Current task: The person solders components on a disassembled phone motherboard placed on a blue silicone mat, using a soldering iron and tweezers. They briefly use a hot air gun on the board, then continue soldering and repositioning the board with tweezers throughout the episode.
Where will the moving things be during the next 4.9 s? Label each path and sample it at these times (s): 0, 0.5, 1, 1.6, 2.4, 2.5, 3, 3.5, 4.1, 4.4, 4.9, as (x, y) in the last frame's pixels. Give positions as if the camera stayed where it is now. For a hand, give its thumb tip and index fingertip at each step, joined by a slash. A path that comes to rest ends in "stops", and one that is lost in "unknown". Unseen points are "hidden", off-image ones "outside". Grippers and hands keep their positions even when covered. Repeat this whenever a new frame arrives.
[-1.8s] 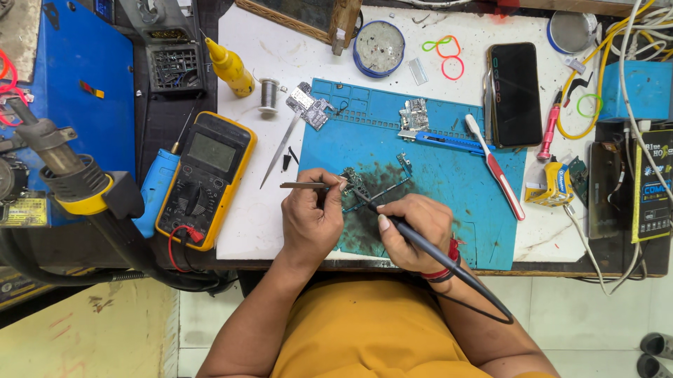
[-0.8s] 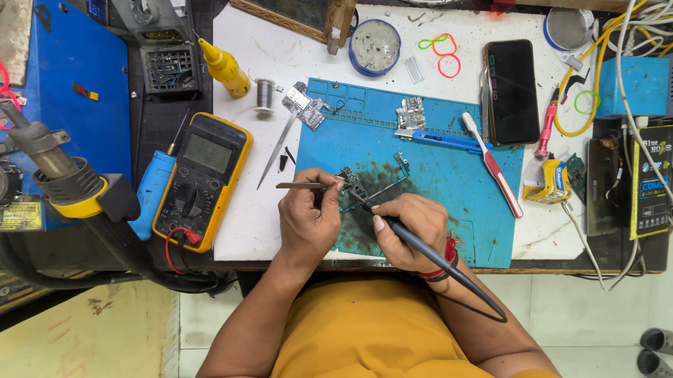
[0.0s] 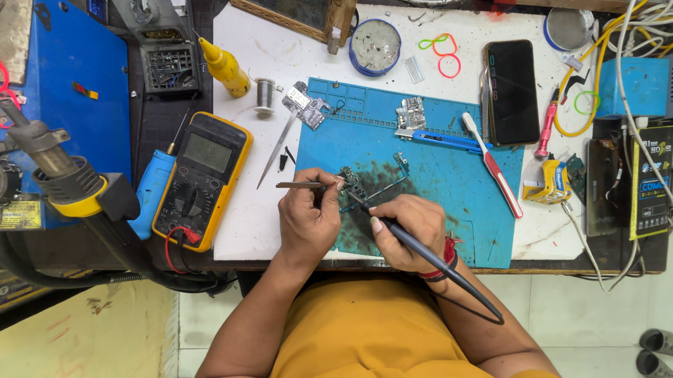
dark soldering iron: (412, 244) (415, 243) (420, 241) (393, 218) (420, 212) (434, 216) (435, 230) (431, 228) stops
metal tweezers: (309, 185) (309, 185) (310, 185) (292, 195) (302, 195) (303, 184) (312, 187) stops
left hand: (339, 181)/(330, 179) (339, 181)/(330, 179) (339, 181)/(330, 179) (324, 188)/(312, 183) (329, 189)/(325, 181) (334, 179)/(328, 175) (339, 182)/(331, 181) stops
right hand: (377, 219)/(379, 212) (379, 217)/(380, 211) (385, 213)/(385, 206) (378, 209)/(376, 180) (395, 188)/(408, 170) (399, 189)/(408, 176) (388, 200)/(391, 200) stops

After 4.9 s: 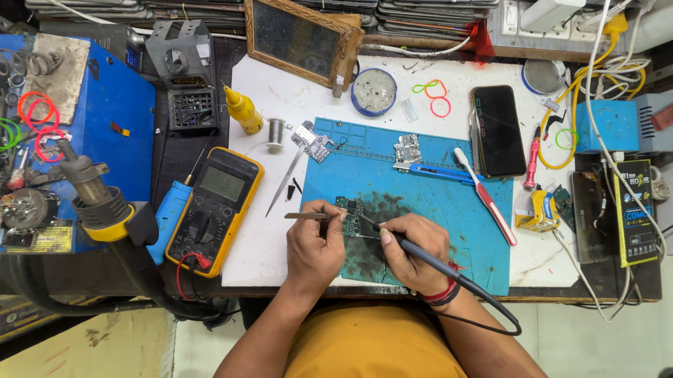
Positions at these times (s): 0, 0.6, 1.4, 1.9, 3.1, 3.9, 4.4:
dark soldering iron: (426, 257) (426, 257) (383, 248) (388, 253) (426, 264) stops
right hand: (384, 229)/(387, 229) (383, 229)/(387, 229) (368, 234)/(365, 204) (368, 234)/(373, 210) (381, 236)/(383, 231) stops

